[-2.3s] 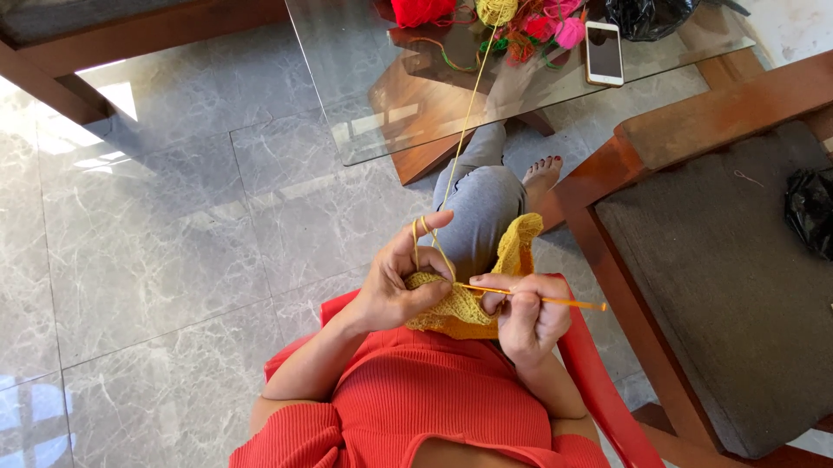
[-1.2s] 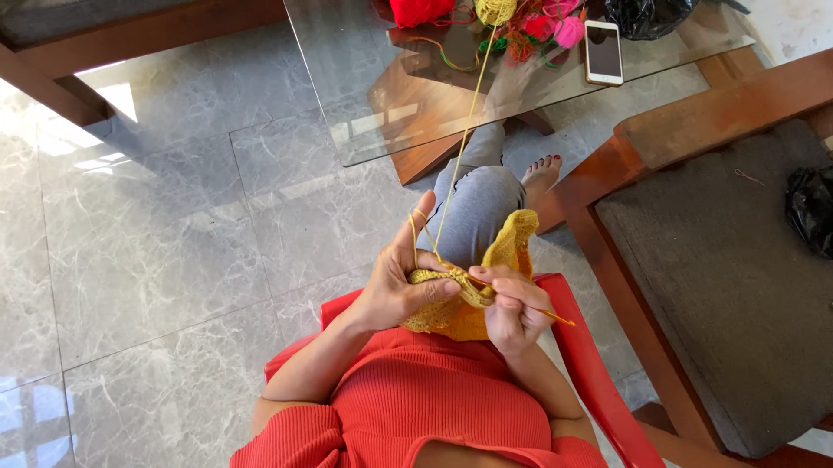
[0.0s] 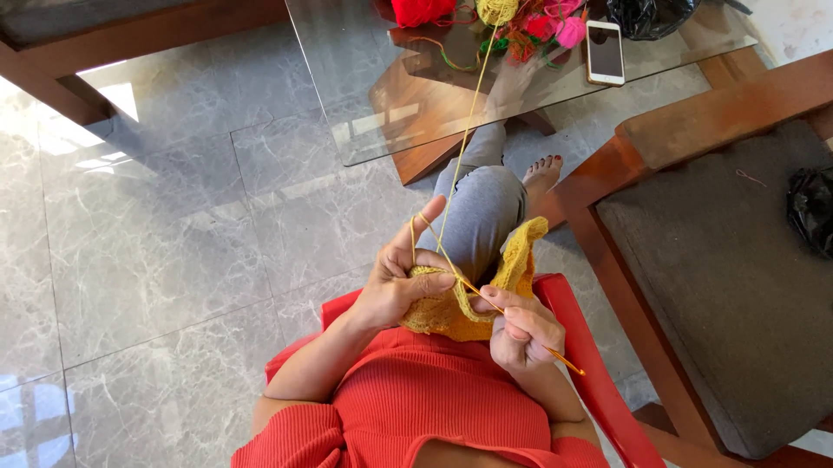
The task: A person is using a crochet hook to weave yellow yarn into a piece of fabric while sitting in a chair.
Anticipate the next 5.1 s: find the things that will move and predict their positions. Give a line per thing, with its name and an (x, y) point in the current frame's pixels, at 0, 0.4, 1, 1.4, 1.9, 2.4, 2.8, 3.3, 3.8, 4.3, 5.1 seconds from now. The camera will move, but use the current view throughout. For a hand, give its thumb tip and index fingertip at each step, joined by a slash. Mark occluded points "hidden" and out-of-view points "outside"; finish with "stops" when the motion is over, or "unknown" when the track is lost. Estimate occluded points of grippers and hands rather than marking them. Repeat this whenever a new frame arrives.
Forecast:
orange crochet hook: (521, 325) (511, 307) (515, 319) (510, 308) (497, 295) (480, 280) (507, 294) (510, 305) (530, 315) (532, 296) (513, 294)
left hand: (451, 280)/(430, 200) (458, 283)/(413, 200) (448, 273)/(415, 195) (449, 271)/(410, 197) (459, 284)/(401, 202) (453, 276)/(414, 201) (445, 270)/(415, 199) (440, 269)/(417, 200) (449, 280)/(434, 200) (451, 298)/(454, 221) (464, 301)/(462, 226)
right hand: (519, 331)/(512, 312) (509, 319)/(505, 299) (510, 325)/(508, 309) (513, 324)/(510, 306) (496, 305)/(492, 290) (486, 294)/(481, 284) (507, 300)/(498, 285) (515, 312)/(508, 296) (533, 321)/(518, 306) (539, 298)/(524, 295) (512, 287)/(506, 286)

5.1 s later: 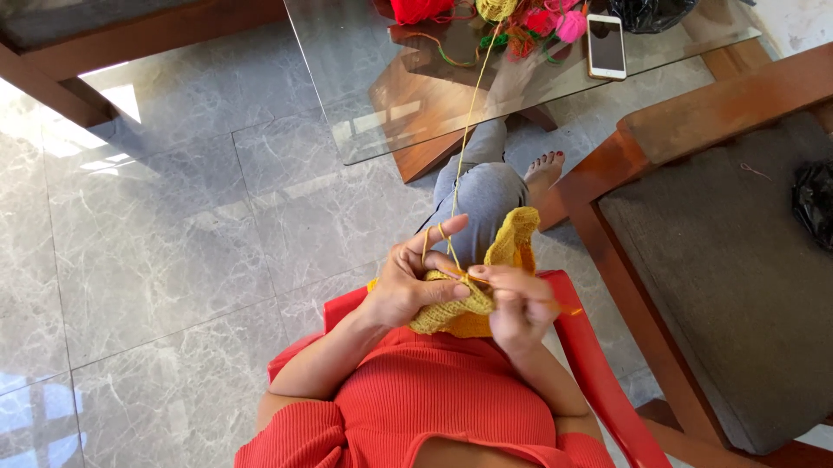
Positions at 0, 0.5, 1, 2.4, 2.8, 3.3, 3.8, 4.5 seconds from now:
orange crochet hook: (513, 291) (490, 230) (473, 181) (497, 255) (536, 251) (535, 253) (511, 282) (506, 286)
yellow crocheted fabric: (469, 298) (463, 289) (507, 266) (474, 291) (467, 292) (468, 290) (481, 300) (479, 296)
left hand: (464, 298)/(461, 223) (452, 251)/(435, 264) (434, 201)/(434, 211) (468, 262)/(450, 193) (464, 263)/(465, 213) (459, 258)/(433, 177) (470, 273)/(433, 187) (471, 267)/(424, 185)
right hand: (512, 284)/(506, 283) (460, 281)/(471, 248) (615, 249)/(616, 244) (500, 249)/(494, 244) (517, 250)/(504, 246) (514, 251)/(502, 249) (503, 272)/(502, 270) (489, 263)/(485, 256)

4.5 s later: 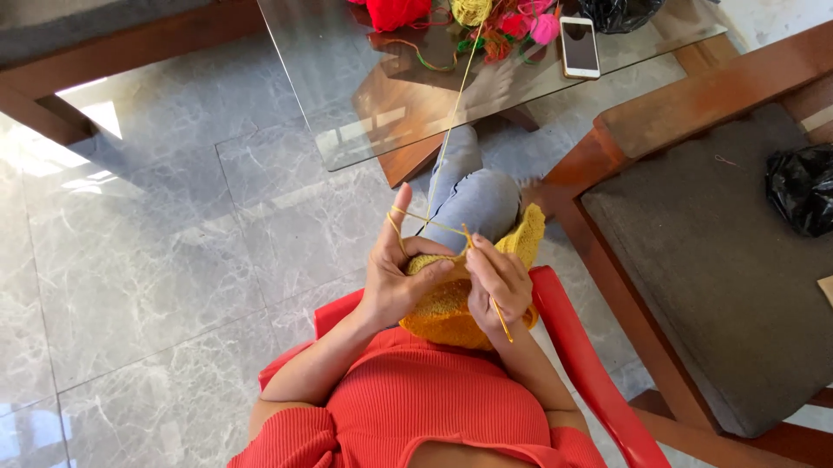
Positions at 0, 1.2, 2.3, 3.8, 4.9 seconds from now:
orange crochet hook: (488, 283) (522, 269) (529, 285) (526, 295) (510, 304)
left hand: (453, 266)/(403, 188) (445, 273)/(424, 199) (451, 273)/(440, 208) (457, 280)/(441, 214) (457, 278)/(446, 223)
right hand: (471, 262)/(466, 254) (499, 268)/(487, 267) (514, 282)/(493, 278) (514, 289)/(496, 279) (492, 293)/(485, 278)

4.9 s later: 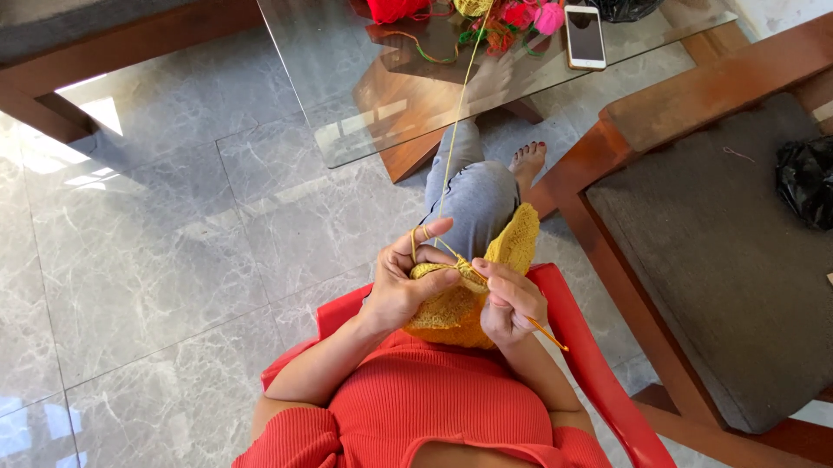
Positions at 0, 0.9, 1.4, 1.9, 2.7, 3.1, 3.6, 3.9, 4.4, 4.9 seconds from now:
orange crochet hook: (513, 304) (501, 291) (523, 267) (530, 285) (506, 306) (535, 291) (536, 289) (505, 294) (515, 294) (500, 300)
left hand: (459, 278)/(448, 221) (464, 282)/(455, 232) (457, 284)/(456, 235) (457, 284)/(456, 240) (460, 283)/(458, 236) (459, 281)/(456, 243) (461, 289)/(461, 246) (459, 287)/(454, 239) (464, 302)/(441, 208) (461, 288)/(440, 212)
right hand: (495, 293)/(488, 278) (476, 279)/(470, 270) (521, 267)/(505, 263) (518, 282)/(503, 280) (491, 307)/(486, 289) (527, 290)/(518, 282) (534, 289)/(515, 285) (492, 289)/(481, 279) (489, 286)/(478, 276) (479, 288)/(472, 282)

